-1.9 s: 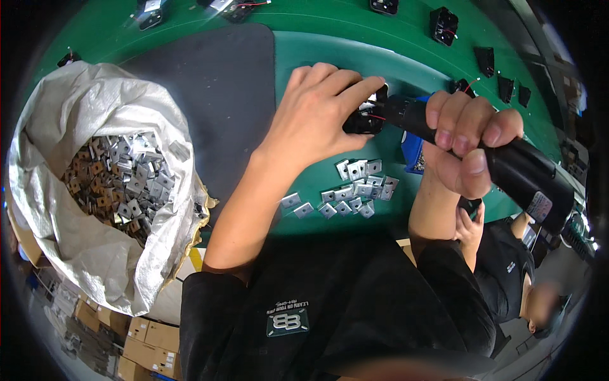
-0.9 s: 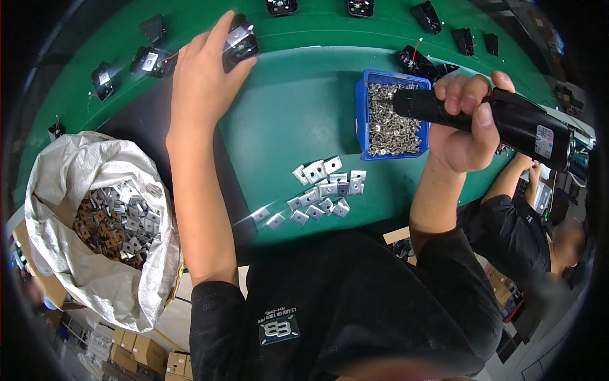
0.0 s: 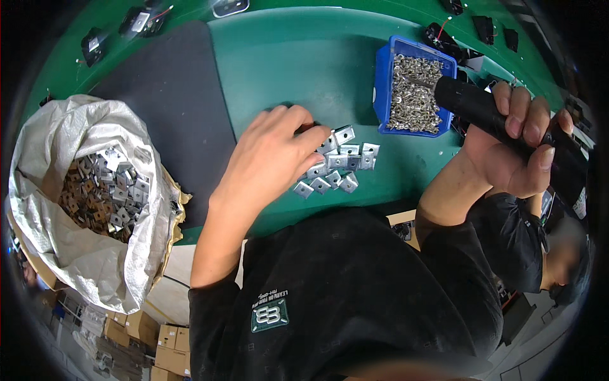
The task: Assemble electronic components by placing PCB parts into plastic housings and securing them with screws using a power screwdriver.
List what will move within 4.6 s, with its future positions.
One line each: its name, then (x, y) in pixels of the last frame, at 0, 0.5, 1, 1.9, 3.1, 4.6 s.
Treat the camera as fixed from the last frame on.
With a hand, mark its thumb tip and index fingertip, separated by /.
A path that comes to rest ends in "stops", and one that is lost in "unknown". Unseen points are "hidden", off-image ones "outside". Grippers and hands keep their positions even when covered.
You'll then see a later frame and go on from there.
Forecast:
black power screwdriver: (514, 129) (522, 129) (519, 110) (530, 116) (535, 134) (535, 152)
black plastic housing with red wire: outside outside outside outside hidden (317, 65)
square metal plate with hole: (318, 127) (321, 121) outside hidden hidden (316, 65)
left hand: (315, 158)/(321, 133) (308, 129)/(309, 119) outside outside (371, 85)/(370, 46) (409, 99)/(420, 89)
right hand: (547, 161)/(571, 121) (535, 154)/(564, 119) (515, 110)/(534, 73) (525, 107)/(534, 79) (565, 164)/(581, 124) unknown

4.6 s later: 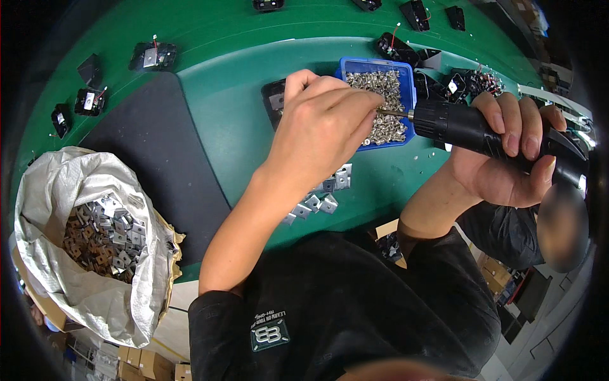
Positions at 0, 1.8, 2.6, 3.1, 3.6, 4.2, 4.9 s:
black power screwdriver: (500, 135) (385, 66) (386, 86) (473, 97) (458, 72) (481, 97) (477, 99)
black plastic housing with red wire: (278, 101) (293, 107) (294, 105) (293, 37) (243, 35) stops
square metal plate with hole: (277, 101) (281, 98) (280, 95) (286, 26) (269, 7) stops
square metal plate with hole: hidden hidden hidden (284, 171) hidden hidden (223, 58)
left hand: (369, 115)/(376, 103) (294, 137)/(286, 74) (295, 133)/(288, 71) (302, 58)/(287, 4) (299, 128)/(297, 96) (269, 198)/(267, 179) (216, 68)/(209, 60)
right hand: (547, 181)/(565, 123) (409, 86)/(421, 2) (426, 150)/(458, 55) (481, 102)/(496, 53) (449, 63)/(466, 24) (500, 109)/(512, 58) (488, 111)/(502, 60)

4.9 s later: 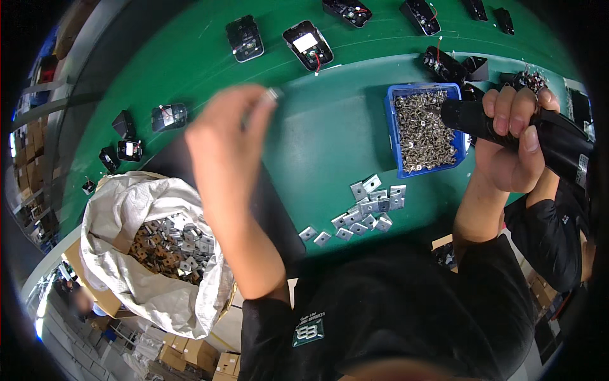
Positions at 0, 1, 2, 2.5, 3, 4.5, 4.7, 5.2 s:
black power screwdriver: (519, 131) (529, 151) (489, 194) (487, 198) (478, 199) (408, 191) (399, 179) (402, 185)
black plastic housing with red wire: (245, 39) (231, 65) (337, 152) (337, 152) (337, 152) (344, 165) stops
square metal plate with hole: (273, 94) (234, 57) hidden hidden hidden (338, 158) stops
small silver screw: hidden hidden (386, 172) (377, 177) (374, 178) (314, 180) hidden hidden
left hand: (268, 105)/(260, 97) (223, 62)/(213, 48) (382, 180)/(377, 166) (374, 183)/(368, 171) (374, 185)/(364, 174) (349, 190)/(333, 137) (348, 189)/(335, 137) (347, 184)/(339, 132)
right hand: (530, 144)/(544, 84) (545, 173)/(562, 110) (538, 275)/(571, 194) (532, 291)/(562, 237) (507, 297)/(539, 247) (429, 233)/(437, 168) (427, 231)/(436, 164) (409, 238)/(428, 201)

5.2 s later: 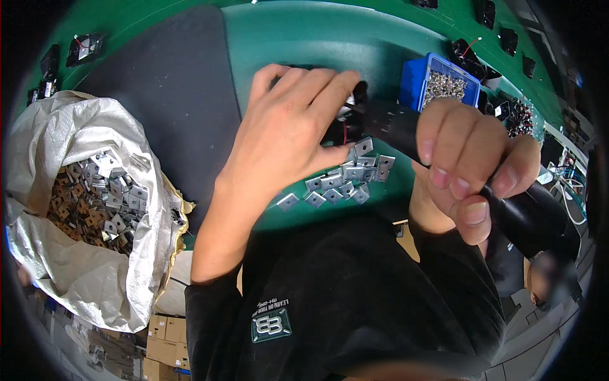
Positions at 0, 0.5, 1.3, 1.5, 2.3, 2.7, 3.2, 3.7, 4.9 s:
black power screwdriver: (476, 162) (536, 162) (532, 136) (533, 143) (533, 148) (537, 148) (528, 176) (522, 210) (507, 201)
black plastic housing with red wire: (346, 112) (360, 29) outside outside outside outside outside outside hidden
black plastic housing with red wire: hidden hidden hidden outside outside outside (348, 106) stops
square metal plate with hole: (347, 102) (364, 19) outside outside outside outside outside outside hidden
square metal plate with hole: hidden (349, 152) (340, 155) (338, 156) outside outside (345, 107) stops
small silver screw: hidden hidden hidden hidden hidden hidden hidden (415, 147) (391, 161)
left hand: (337, 141)/(351, 78) (347, 56)/outside (331, 168)/(344, 144) (329, 167)/(330, 151) outside outside (349, 112)/(358, 81) (394, 148)/(404, 134) (376, 161)/(397, 139)
right hand: (466, 223)/(509, 188) (554, 200)/(580, 169) (554, 157)/(574, 117) (552, 167)/(573, 127) (546, 183)/(571, 140) (553, 193)/(575, 153) (555, 244)/(580, 203) (538, 284)/(562, 249) (530, 294)/(555, 252)

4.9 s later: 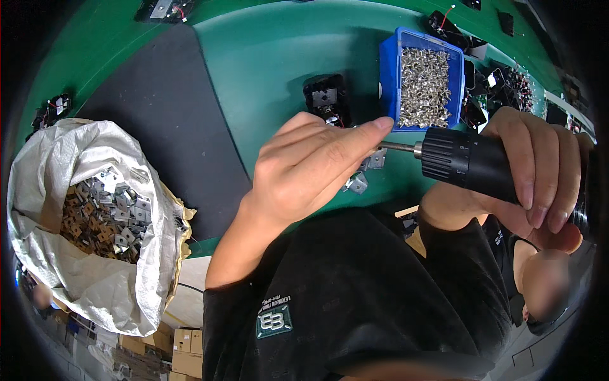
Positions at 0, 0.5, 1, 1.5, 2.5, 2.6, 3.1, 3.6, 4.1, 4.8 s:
black power screwdriver: (509, 170) (492, 144) (474, 118) (464, 114) (473, 122) (478, 135) (479, 150) (471, 122) (458, 117) (483, 164)
black plastic housing with red wire: (326, 98) (326, 98) (326, 98) (347, 100) (350, 99) (353, 99) (350, 99) (355, 103) (350, 104) (342, 109)
square metal plate with hole: (324, 97) (324, 97) (333, 98) (340, 98) (339, 97) (339, 96) (341, 91) (345, 101) (341, 103) hidden
small silver screw: (377, 144) (359, 124) (337, 102) (327, 97) (340, 97) (344, 107) (342, 121) (339, 96) hidden hidden
left hand: (363, 146)/(378, 119) (351, 136)/(357, 115) (332, 141)/(332, 73) (330, 131)/(334, 74) (342, 130)/(339, 75) (348, 136)/(344, 80) (345, 133)/(344, 113) (341, 132)/(347, 73) (337, 125)/(347, 80) (346, 138)/(359, 78)
right hand: (547, 276)/(571, 223) (552, 247)/(587, 163) (535, 206)/(560, 123) (511, 190)/(538, 102) (519, 200)/(551, 128) (526, 215)/(559, 149) (530, 239)/(565, 177) (505, 194)/(539, 124) (481, 178)/(516, 131) (484, 215)/(533, 171)

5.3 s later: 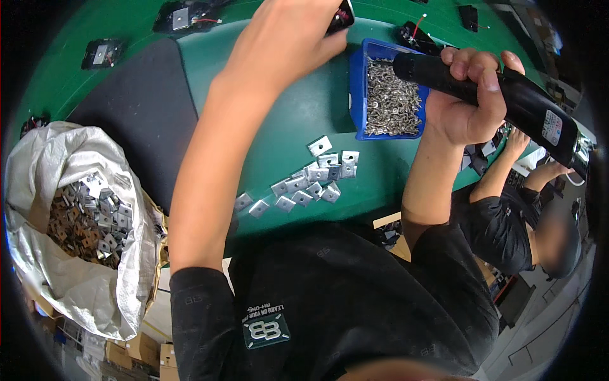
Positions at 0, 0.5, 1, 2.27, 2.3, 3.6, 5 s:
black power screwdriver: (485, 93) (493, 114) (499, 139) (499, 130) (501, 132) (479, 167) (404, 105)
black plastic housing with red wire: (340, 17) (300, 8) (263, 4) (263, 4) (263, 4) (263, 4) hidden
black plastic housing with red wire: hidden hidden outside outside outside hidden (295, 101)
square metal plate with hole: (320, 146) (320, 146) (306, 127) outside outside hidden (292, 94)
small silver screw: hidden hidden hidden hidden hidden (351, 127) (267, 95)
left hand: (347, 27)/outside (322, 104)/(322, 67) (298, 133)/(295, 123) outside outside (335, 147)/(339, 90) (292, 128)/(297, 68)
right hand: (488, 84)/(508, 51) (532, 138)/(548, 96) (534, 190)/(564, 152) (529, 189)/(552, 149) (530, 191)/(554, 152) (516, 245)/(553, 204) (433, 161)/(472, 88)

